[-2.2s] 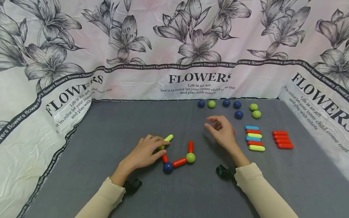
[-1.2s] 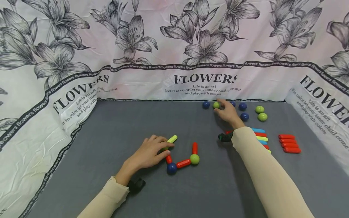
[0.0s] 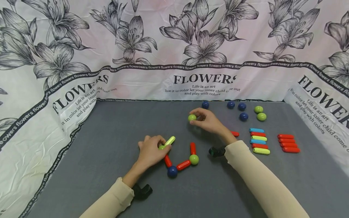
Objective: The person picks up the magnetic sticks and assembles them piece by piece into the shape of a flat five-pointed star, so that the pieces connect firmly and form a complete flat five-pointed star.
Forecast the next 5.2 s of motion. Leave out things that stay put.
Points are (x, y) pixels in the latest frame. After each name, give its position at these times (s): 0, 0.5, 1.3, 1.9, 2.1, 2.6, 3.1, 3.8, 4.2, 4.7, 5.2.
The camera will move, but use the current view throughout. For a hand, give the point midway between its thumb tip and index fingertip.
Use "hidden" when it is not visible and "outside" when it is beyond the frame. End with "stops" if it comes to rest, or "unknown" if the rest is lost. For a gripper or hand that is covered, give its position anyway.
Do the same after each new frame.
green magnetic ball: (192, 118) (181, 131) (179, 134) stops
right hand: (193, 118) (182, 131) (191, 134) (194, 145) (194, 146) (197, 142) (219, 126) (226, 131) (226, 124) (213, 107) (205, 106)

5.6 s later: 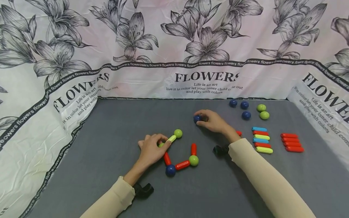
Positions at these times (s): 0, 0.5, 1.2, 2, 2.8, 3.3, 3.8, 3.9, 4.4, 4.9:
dark blue magnetic ball: (198, 119) (197, 140) (200, 143) (197, 144) stops
red magnetic stick: (238, 133) (238, 133) (238, 133) (238, 133) (229, 130) (202, 129) (191, 133) (189, 135) (186, 139) (186, 140)
right hand: (198, 119) (196, 142) (198, 148) (213, 130) (227, 131) (202, 127) (191, 134) (189, 136) (186, 139) (195, 132)

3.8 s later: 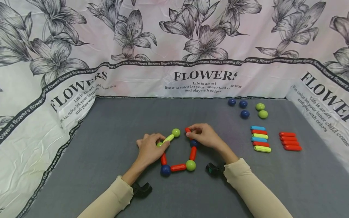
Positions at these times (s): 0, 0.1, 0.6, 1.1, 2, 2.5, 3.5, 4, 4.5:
magnetic stick and ball assembly: (177, 154) (177, 154) (177, 153) (177, 154) (177, 153) (177, 153) (178, 148) (178, 147) (178, 152)
red magnetic stick: (189, 133) (188, 134) (185, 138) (185, 139) (185, 139) (185, 139) (185, 134) (185, 133) (182, 138)
left hand: (171, 141) (171, 141) (171, 141) (167, 137) (167, 141) (169, 144) (169, 141) (170, 140) (168, 147)
right hand: (190, 133) (188, 135) (185, 138) (194, 131) (193, 138) (192, 143) (195, 139) (190, 137) (186, 140)

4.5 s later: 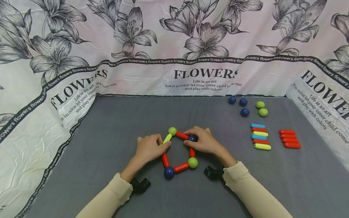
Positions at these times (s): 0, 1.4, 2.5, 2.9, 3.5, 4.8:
dark blue magnetic ball: (193, 139) (193, 140) (195, 142) (195, 145) (195, 147) (192, 140)
right hand: (186, 139) (187, 141) (188, 142) (194, 144) (198, 149) (194, 139)

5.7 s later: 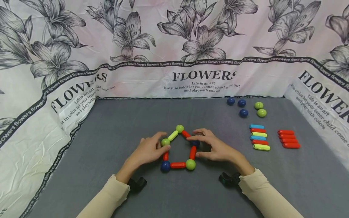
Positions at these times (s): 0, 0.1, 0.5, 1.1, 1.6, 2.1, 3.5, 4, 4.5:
left hand: (171, 140) (172, 142) (170, 156) (172, 155) (170, 144) (171, 142) (173, 142) stops
right hand: (194, 146) (194, 148) (195, 152) (197, 153) (199, 140) (199, 141) (199, 141) (199, 141) (199, 138)

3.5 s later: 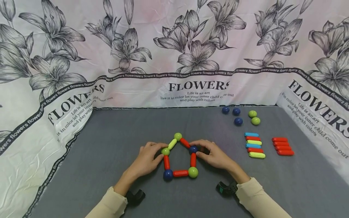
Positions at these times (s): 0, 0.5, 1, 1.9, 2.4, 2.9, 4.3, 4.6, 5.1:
magnetic stick and ball assembly: (180, 157) (180, 157) (180, 155) (180, 154) (179, 154) (179, 154) (175, 153) stops
right hand: (195, 149) (196, 148) (195, 146) (196, 146) (195, 146) (196, 146) (250, 149) (259, 156) (254, 157)

